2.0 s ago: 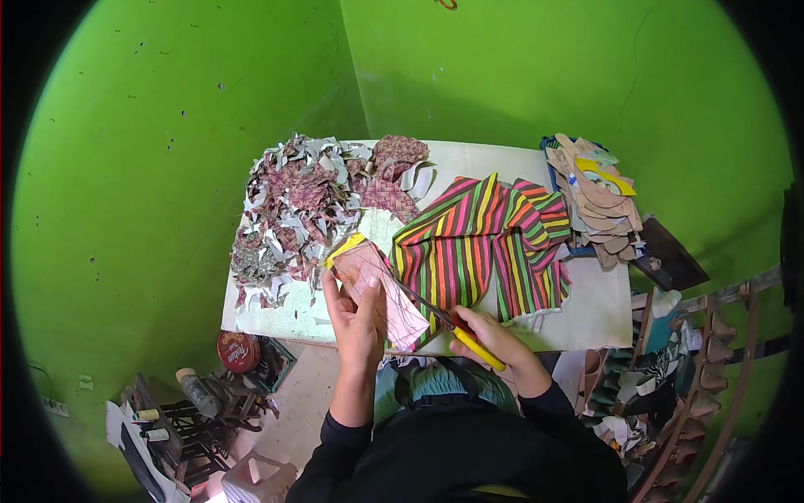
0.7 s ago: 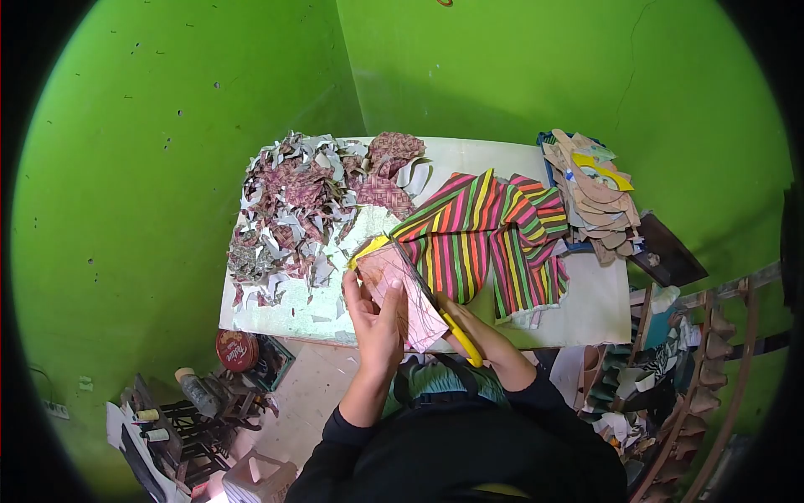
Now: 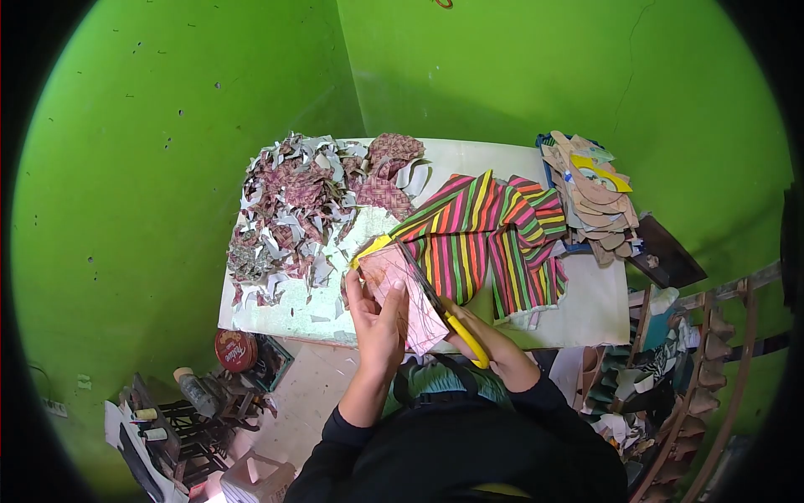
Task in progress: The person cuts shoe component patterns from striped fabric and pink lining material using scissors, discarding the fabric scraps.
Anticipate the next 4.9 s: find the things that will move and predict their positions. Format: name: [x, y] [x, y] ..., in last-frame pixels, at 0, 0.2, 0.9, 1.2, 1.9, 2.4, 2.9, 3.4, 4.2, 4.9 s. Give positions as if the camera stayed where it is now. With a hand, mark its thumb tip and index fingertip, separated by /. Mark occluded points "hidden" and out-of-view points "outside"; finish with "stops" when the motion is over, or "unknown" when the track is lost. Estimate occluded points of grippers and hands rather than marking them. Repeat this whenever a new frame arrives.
scissors with yellow and orange handles: [445, 312] [446, 314] [445, 312] [445, 310] [449, 304] [455, 304] [466, 274] [479, 264] [480, 250] [486, 261]
pink shoe pattern piece: [403, 296] [405, 297] [407, 298] [410, 299] [417, 303] [421, 305] [417, 303] [424, 307] [427, 315] [402, 314]
right hand: [437, 338]/[430, 305] [454, 310]/[435, 300] [445, 326]/[428, 308] [449, 316]/[432, 300] [440, 319]/[439, 304] [448, 316]/[448, 306] [470, 276]/[460, 304] [492, 262]/[464, 289] [442, 285]/[456, 270] [460, 294]/[466, 287]

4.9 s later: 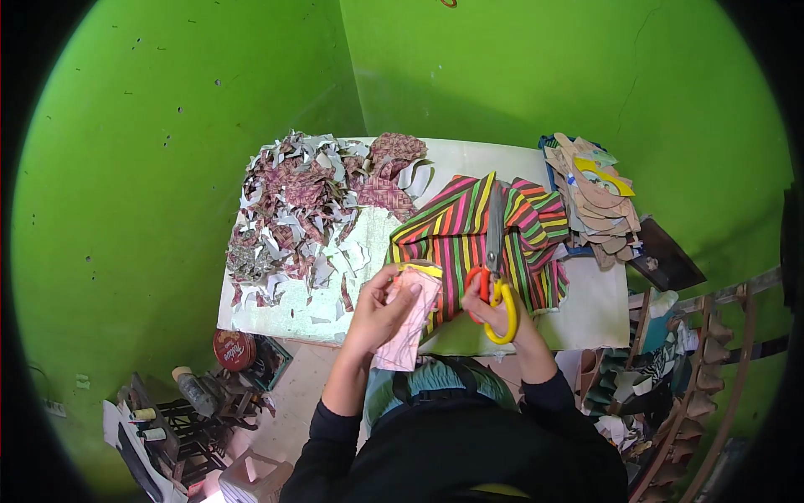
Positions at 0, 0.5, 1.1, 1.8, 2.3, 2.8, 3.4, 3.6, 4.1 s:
scissors with yellow and orange handles: [491, 267] [479, 328] stops
pink shoe pattern piece: [407, 319] [396, 318] [399, 327] [398, 325] [397, 327] [397, 329] [403, 332] [405, 333] [409, 336]
left hand: [416, 288]/[416, 271] [403, 287]/[401, 270] [411, 298]/[407, 285] [411, 296]/[409, 284] [408, 298]/[407, 283] [411, 302]/[410, 288] [422, 305]/[423, 290] unknown
right hand: [465, 299]/[471, 292] [482, 333]/[475, 337] [484, 325]/[481, 334] [484, 325]/[482, 337] [484, 332]/[484, 337] [484, 338]/[483, 335] [485, 338]/[483, 331] [489, 329]/[484, 339] [485, 343]/[486, 332]

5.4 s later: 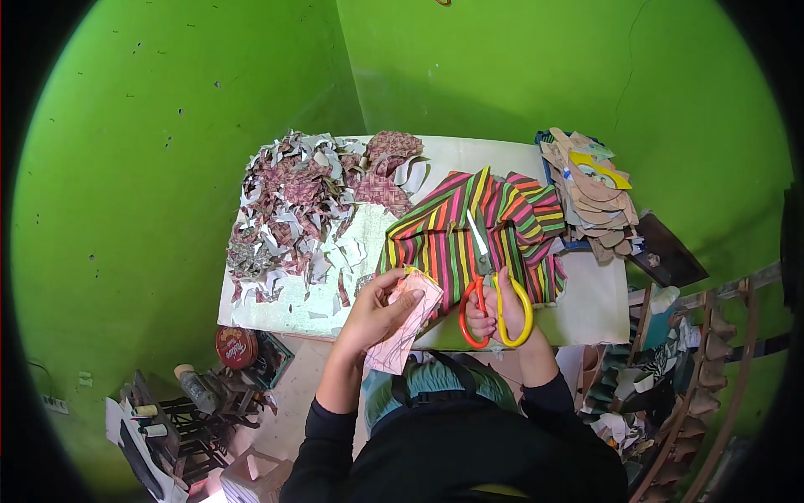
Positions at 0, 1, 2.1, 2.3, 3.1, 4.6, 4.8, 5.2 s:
scissors with yellow and orange handles: [486, 270] [462, 255] [516, 242] [514, 240] [505, 257] [457, 331] stops
pink shoe pattern piece: [404, 322] [411, 329] [430, 283] [422, 283] [414, 278] [340, 266] [341, 267] [349, 273]
left hand: [419, 296]/[419, 281] [424, 306]/[424, 271] [360, 307]/[382, 281] [393, 315]/[397, 280] [422, 285]/[410, 272] [362, 275]/[366, 276] [361, 280]/[365, 278] [368, 286]/[363, 272]
right hand: [513, 265]/[478, 305] [436, 295]/[443, 281] [468, 266]/[485, 259] [465, 263]/[481, 259] [455, 269]/[474, 262] [468, 328]/[461, 341] [465, 329]/[457, 345] [453, 367]/[448, 330]

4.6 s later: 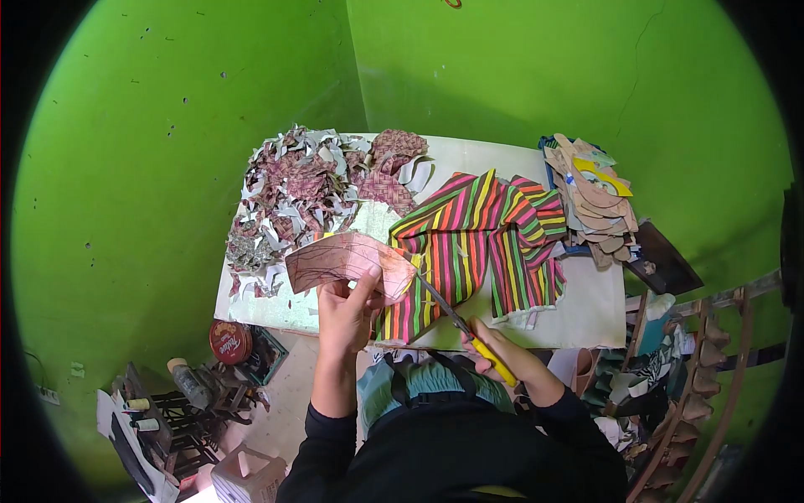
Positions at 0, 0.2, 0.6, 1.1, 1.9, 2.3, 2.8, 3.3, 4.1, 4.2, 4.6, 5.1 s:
scissors with yellow and orange handles: [464, 329] [459, 331] [457, 328] [455, 323] [461, 325] [463, 326] [465, 327] [467, 327] [455, 299] [461, 300] [460, 311] [456, 319]
pink shoe pattern piece: [352, 260] [353, 262] [360, 268] [362, 269] [366, 268] [370, 271] [371, 273] [380, 278] [369, 275] [368, 273] [366, 268] [364, 264]
left hand: [374, 270]/[377, 272] [374, 275]/[377, 274] [380, 282]/[374, 268] [382, 280]/[375, 270] [385, 282]/[372, 260] [389, 285]/[380, 268] [393, 286]/[386, 276] [402, 292]/[398, 281] [389, 287]/[390, 281] [388, 285]/[388, 279] [385, 281]/[388, 281] [385, 279]/[386, 281]
right hand: [475, 327]/[467, 340] [472, 328]/[463, 344] [458, 366]/[453, 329] [452, 357]/[450, 323] [462, 357]/[461, 329] [467, 338]/[465, 338] [476, 330]/[466, 337] [474, 333]/[469, 345] [467, 302]/[457, 317] [476, 304]/[457, 329] [469, 323]/[456, 329] [464, 338]/[454, 318]

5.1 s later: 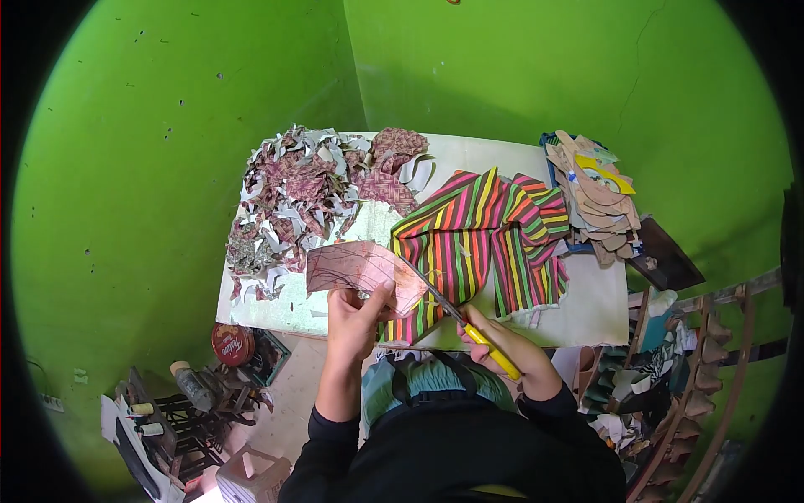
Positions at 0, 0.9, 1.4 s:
right hand: [469, 341]/[458, 321] [476, 320]/[471, 339] [476, 332]/[471, 342]

